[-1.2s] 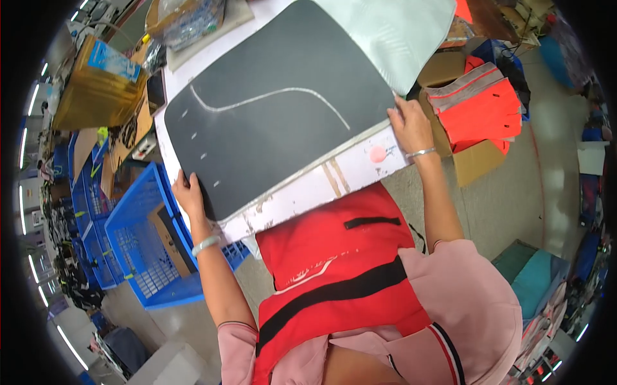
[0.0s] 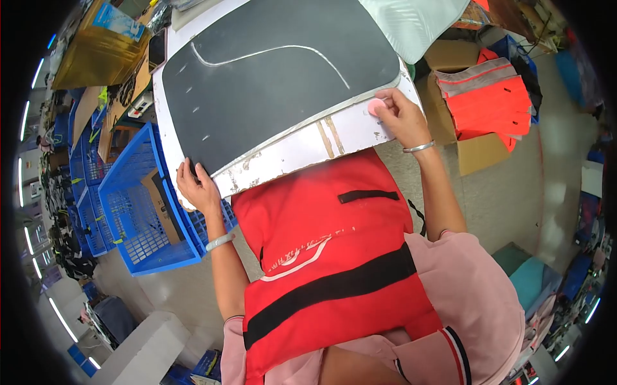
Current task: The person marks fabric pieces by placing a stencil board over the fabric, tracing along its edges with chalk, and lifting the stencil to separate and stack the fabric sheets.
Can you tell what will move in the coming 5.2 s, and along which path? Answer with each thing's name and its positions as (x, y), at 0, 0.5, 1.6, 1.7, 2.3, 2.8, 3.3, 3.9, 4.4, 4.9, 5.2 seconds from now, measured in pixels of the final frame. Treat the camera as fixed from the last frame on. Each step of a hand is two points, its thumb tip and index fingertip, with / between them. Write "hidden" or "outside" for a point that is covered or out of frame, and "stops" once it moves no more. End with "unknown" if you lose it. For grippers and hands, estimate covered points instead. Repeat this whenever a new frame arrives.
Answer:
pink round tailor's chalk: (376, 107) (360, 109) stops
right hand: (377, 105)/(379, 101) (363, 104)/(364, 96) (365, 101)/(358, 97) (364, 101)/(358, 97) (361, 102)/(356, 96) (340, 50)/(338, 48) (325, 46)/(334, 47) (327, 47)/(330, 47) (325, 47)/(333, 48) (322, 49)/(333, 49) (326, 53)/(331, 51)

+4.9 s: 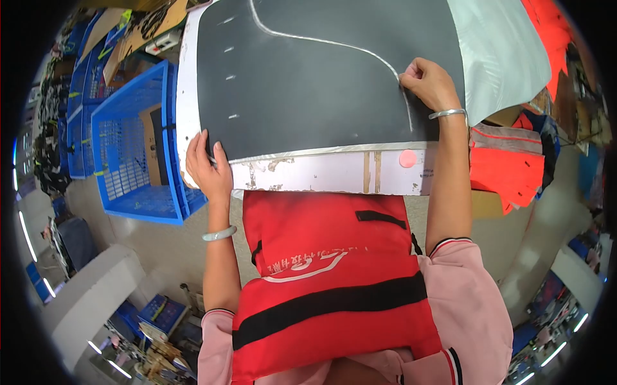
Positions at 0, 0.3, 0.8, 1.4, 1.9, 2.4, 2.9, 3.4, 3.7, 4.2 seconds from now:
pink round tailor's chalk: (408, 159) (408, 159) (408, 159) (407, 162) hidden hidden hidden (406, 161) (418, 151) (405, 139)
left hand: (218, 145)/(205, 131) (217, 146)/(204, 133) (217, 145)/(204, 132) (106, 224)/(104, 164) unknown
right hand: (405, 77)/(414, 81) (406, 83)/(411, 82) (417, 88)/(415, 84) (409, 173)/(421, 160) (406, 173)/(419, 161) (403, 175)/(413, 162) (403, 174)/(415, 161) (412, 162)/(411, 159) (424, 151)/(418, 151) (411, 144)/(404, 146)

